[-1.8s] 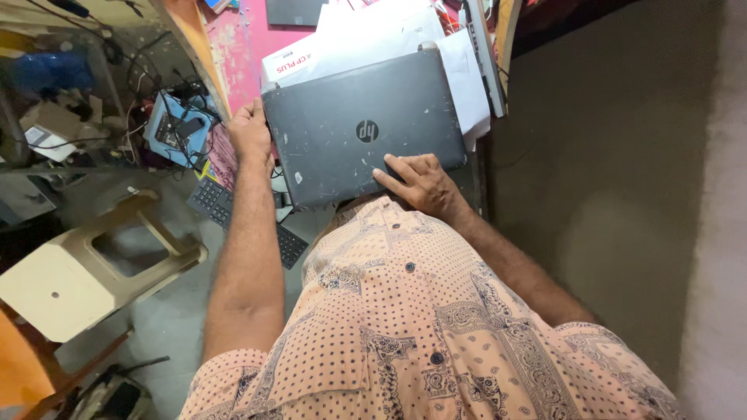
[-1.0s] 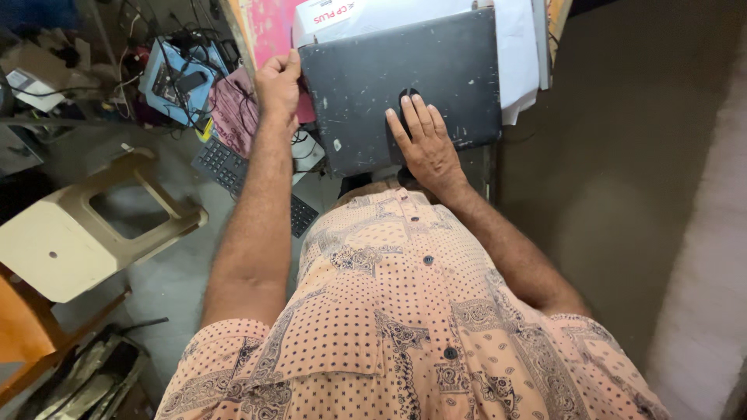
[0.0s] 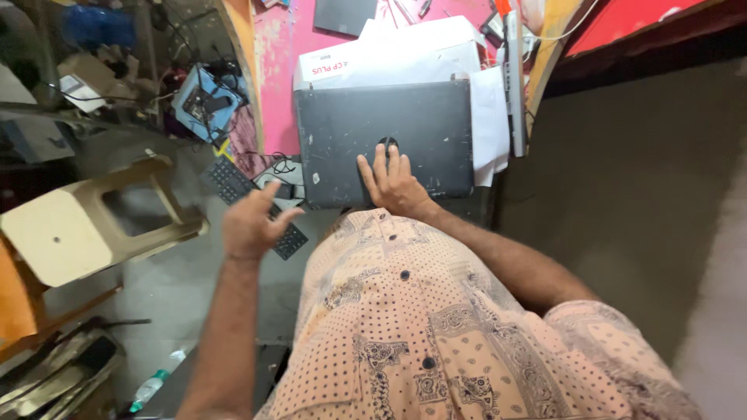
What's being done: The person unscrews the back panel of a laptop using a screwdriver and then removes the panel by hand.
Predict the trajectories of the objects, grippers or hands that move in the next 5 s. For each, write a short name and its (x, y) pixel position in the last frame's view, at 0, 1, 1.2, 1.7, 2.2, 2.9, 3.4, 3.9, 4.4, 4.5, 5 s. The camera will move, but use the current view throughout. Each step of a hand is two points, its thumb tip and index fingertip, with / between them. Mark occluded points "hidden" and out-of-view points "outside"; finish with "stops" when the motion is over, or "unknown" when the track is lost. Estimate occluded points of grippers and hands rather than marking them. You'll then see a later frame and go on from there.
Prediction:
black HP laptop: (385, 145) (388, 121) (393, 138) (382, 144) (372, 141) (379, 125) (379, 123) (369, 124) stops
small red-handled screwdriver: hidden hidden hidden hidden hidden (481, 34) (483, 31) (486, 27) (489, 34) (488, 33) (525, 9)
left hand: (300, 214)/(277, 184) (280, 130)/(261, 117) (298, 128)/(278, 127) (311, 122)/(297, 130) (305, 130)/(279, 122) (376, 157)/(344, 107) (374, 152)/(344, 98) (368, 154)/(336, 101) (372, 158)/(337, 105) stops
right hand: (377, 172)/(361, 154) (403, 120)/(379, 74) (378, 113)/(351, 68) (371, 112)/(351, 87) (446, 121)/(448, 116) (490, 49)/(490, 43) (489, 30)/(492, 29) (498, 23)/(505, 14) (491, 27)/(493, 21) (494, 35)/(497, 28) (515, 1)/(528, 6)

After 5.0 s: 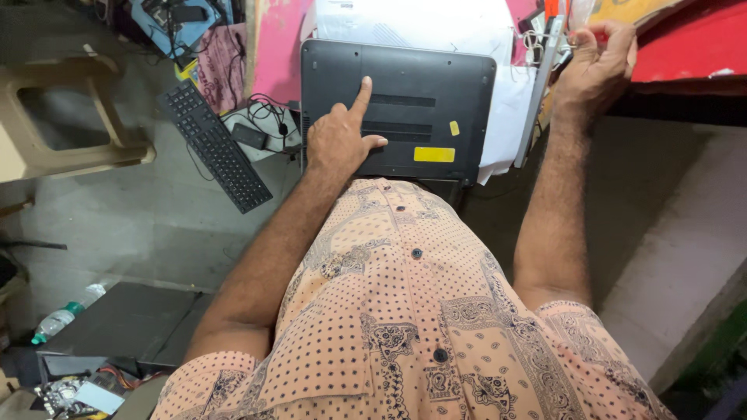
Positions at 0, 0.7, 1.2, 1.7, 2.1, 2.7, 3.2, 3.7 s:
small red-handled screwdriver: (589, 39) (542, 63) (485, 70) (475, 64) (473, 56) stops
left hand: (388, 146)/(367, 78) (387, 148)/(367, 80) (389, 148)/(368, 82) (390, 148)/(369, 80) (391, 147)/(369, 80) (388, 147)/(357, 73) (393, 143)/(345, 73) (392, 139)/(334, 75)
right hand: (583, 27)/(592, 36) (552, 56)/(550, 60) (488, 65)/(494, 67) (477, 50)/(488, 60) (476, 49)/(477, 36) (478, 42)/(486, 30) (479, 56)/(482, 39) (477, 44)/(480, 21)

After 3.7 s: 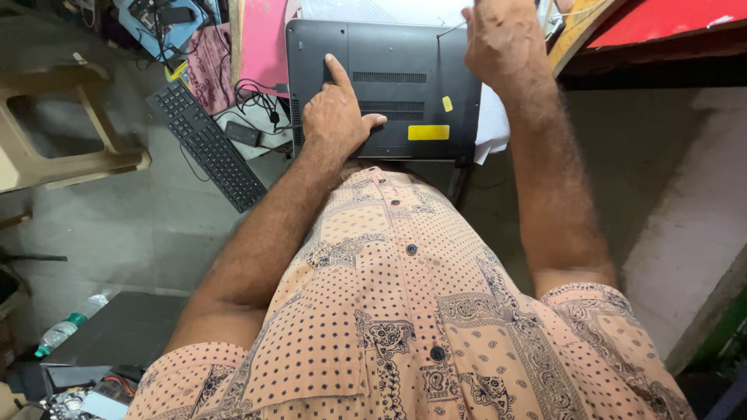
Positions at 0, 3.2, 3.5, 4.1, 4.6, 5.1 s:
right hand: (469, 12)/outside (468, 18)/(477, 8) (473, 10)/outside (461, 11)/outside (467, 7)/outside (464, 16)/outside

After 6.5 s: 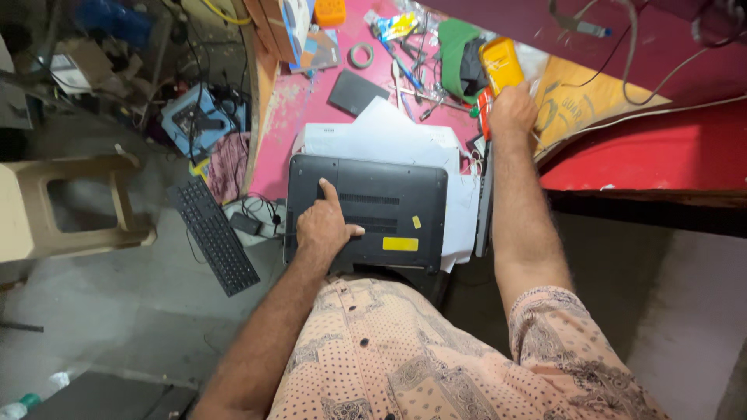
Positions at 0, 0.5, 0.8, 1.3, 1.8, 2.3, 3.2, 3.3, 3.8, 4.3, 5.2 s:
black HP laptop: (365, 212) (365, 213) (362, 212) (362, 213) (362, 215) (357, 222) stops
small red-handled screwdriver: hidden hidden hidden hidden (635, 35) (468, 226) (438, 205) (443, 200) (443, 200) (443, 200) hidden
yellow plastic case: (502, 66) (458, 90) (457, 133) hidden hidden hidden hidden hidden hidden hidden hidden
left hand: (365, 233)/(319, 180) (363, 230)/(317, 176) (361, 230)/(317, 175) (360, 227)/(315, 174) (362, 226)/(318, 170) (356, 246)/(311, 192) (353, 250)/(308, 198) (354, 248)/(309, 197) (360, 246)/(313, 195) (360, 263)/(319, 202) (330, 281)/(323, 219)
right hand: (502, 100)/(507, 100) (482, 129)/(475, 128) (565, 217)/(532, 182) unknown

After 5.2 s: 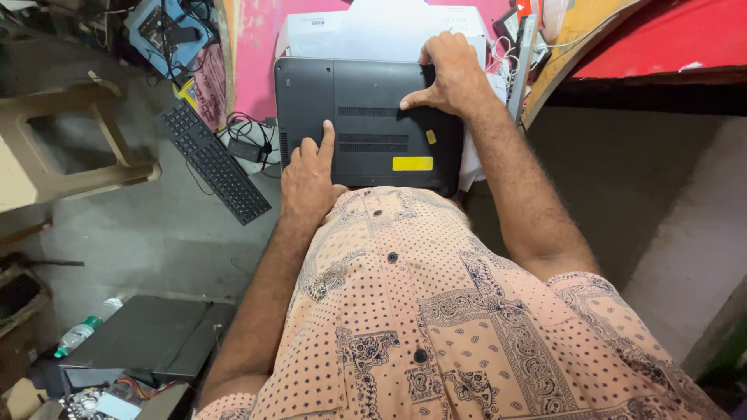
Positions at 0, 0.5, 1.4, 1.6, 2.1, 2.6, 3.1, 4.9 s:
left hand: (344, 193)/(326, 120) (354, 193)/(326, 125) (346, 165)/(285, 144) (349, 161)/(281, 138) (349, 157)/(287, 143) (341, 153)/(270, 129) (342, 170)/(264, 130) (364, 164)/(312, 103)
right hand: (404, 111)/(425, 64) (405, 106)/(431, 71) (435, 152)/(456, 134) (435, 150)/(451, 124) (435, 145)/(453, 127) (428, 147)/(456, 126) (375, 115)/(396, 45) unknown

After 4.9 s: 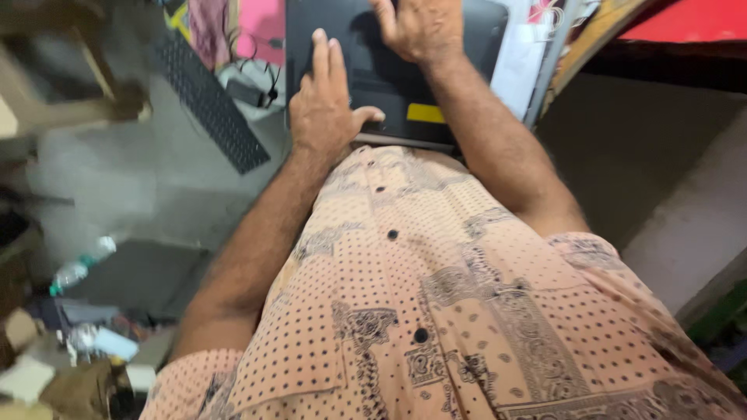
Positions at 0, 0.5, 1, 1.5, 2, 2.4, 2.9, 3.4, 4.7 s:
left hand: (381, 123)/(328, 47) (367, 127)/(344, 59) (347, 135)/(310, 60) (348, 134)/(314, 58) (353, 130)/(316, 55) (353, 134)/(316, 60) (352, 137)/(322, 65) (349, 137)/(321, 63) (375, 117)/(293, 36)

